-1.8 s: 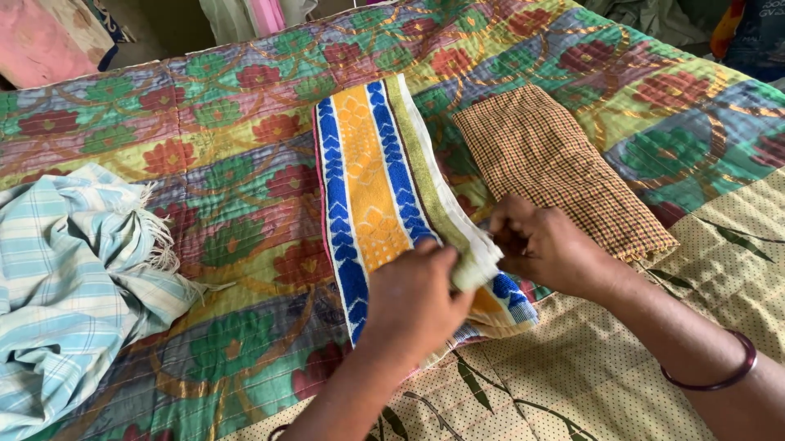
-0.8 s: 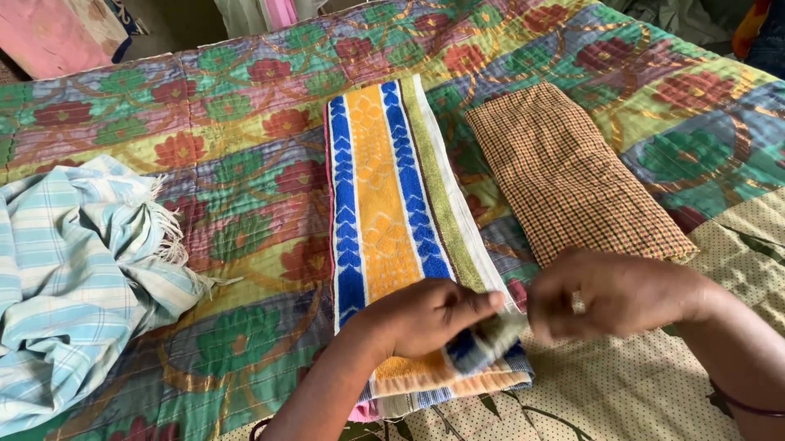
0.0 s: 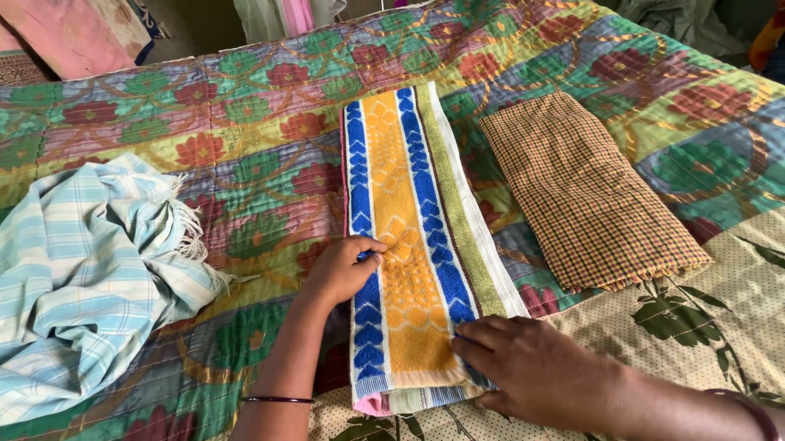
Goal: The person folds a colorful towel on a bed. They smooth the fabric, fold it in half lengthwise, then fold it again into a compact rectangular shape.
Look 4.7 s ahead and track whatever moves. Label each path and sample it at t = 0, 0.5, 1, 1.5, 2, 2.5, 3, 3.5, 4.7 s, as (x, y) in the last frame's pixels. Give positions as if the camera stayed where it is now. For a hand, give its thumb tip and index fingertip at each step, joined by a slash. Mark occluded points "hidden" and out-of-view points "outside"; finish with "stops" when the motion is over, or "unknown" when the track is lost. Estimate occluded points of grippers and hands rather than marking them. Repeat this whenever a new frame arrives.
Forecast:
colorful pink patterned towel: (415, 243) (425, 264) (395, 188) (406, 197) (393, 216) (394, 210) (405, 214) (400, 221) (397, 204)
left hand: (379, 257)/(383, 250) (385, 259)/(382, 270) (327, 219)/(347, 229) (369, 234)/(362, 229) (362, 267)/(358, 253) (365, 257)/(356, 234) (374, 266)/(370, 248) (362, 248)/(359, 255) (423, 245)/(408, 213)
right hand: (480, 400)/(458, 341) (521, 413)/(480, 396) (416, 116)/(426, 76) (455, 166)/(466, 168) (419, 189)/(442, 177) (432, 167)/(438, 149) (439, 171)/(447, 154) (433, 177)/(441, 155) (479, 229)/(487, 221)

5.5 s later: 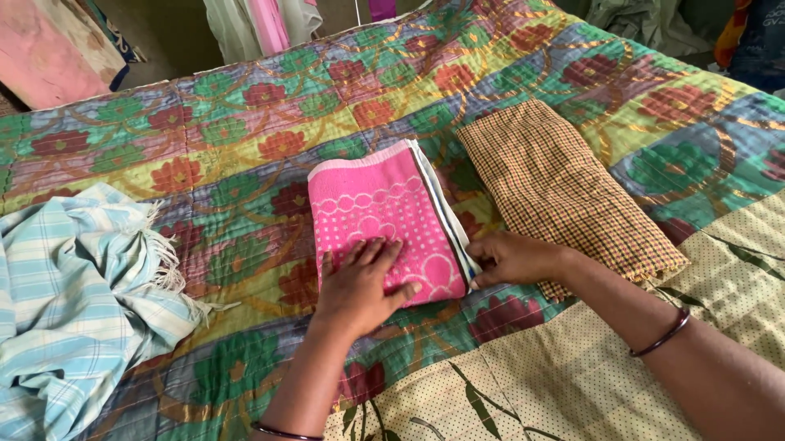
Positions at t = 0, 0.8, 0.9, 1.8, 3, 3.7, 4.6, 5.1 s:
colorful pink patterned towel: (386, 227) (384, 235) (384, 235) (383, 230) (388, 261) stops
left hand: (417, 282)/(395, 238) (376, 259)/(374, 235) (347, 246)/(337, 222) (344, 256)/(317, 215) (344, 287)/(310, 231) (332, 287)/(310, 233) (345, 270)/(314, 233) (352, 285)/(315, 234)
right hand: (469, 288)/(476, 275) (437, 312)/(428, 244) (438, 313)/(427, 244) (438, 238)/(422, 196) (456, 210)/(447, 197) (446, 197)/(451, 195) (374, 310)/(360, 261) (399, 281)/(397, 249)

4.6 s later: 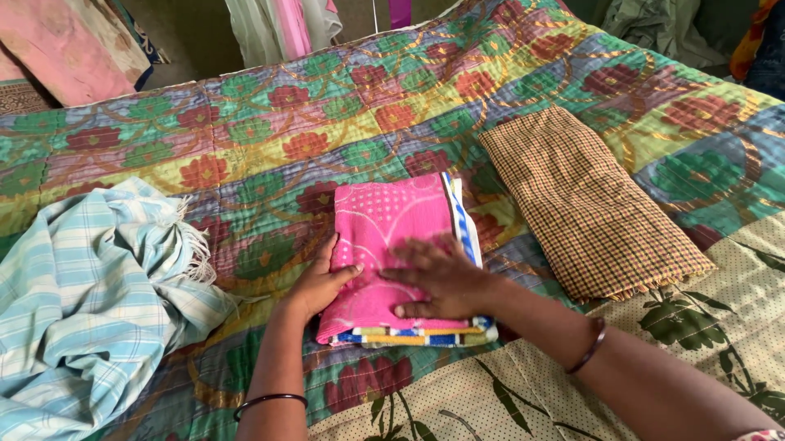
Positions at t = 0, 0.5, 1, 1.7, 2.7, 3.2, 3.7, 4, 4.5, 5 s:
colorful pink patterned towel: (402, 261) (406, 260) (405, 258) (424, 251) (576, 189) (578, 191) (572, 191) (564, 193) (570, 195) (573, 196)
left hand: (366, 268)/(335, 231) (373, 282)/(335, 232) (375, 283)/(326, 222) (399, 276)/(371, 240) (567, 221)/(521, 177) (566, 238)/(536, 184) (600, 292)/(604, 223) (587, 292)/(591, 227) (592, 295)/(596, 229) (593, 295)/(596, 230)
right hand: (397, 306)/(383, 258) (420, 279)/(417, 248) (436, 257)/(453, 188) (458, 234)/(449, 210) (632, 178)/(620, 143) (583, 179)/(588, 142) (566, 198)/(565, 164) (513, 177)/(521, 142) (533, 173)/(542, 146) (523, 179)/(544, 144)

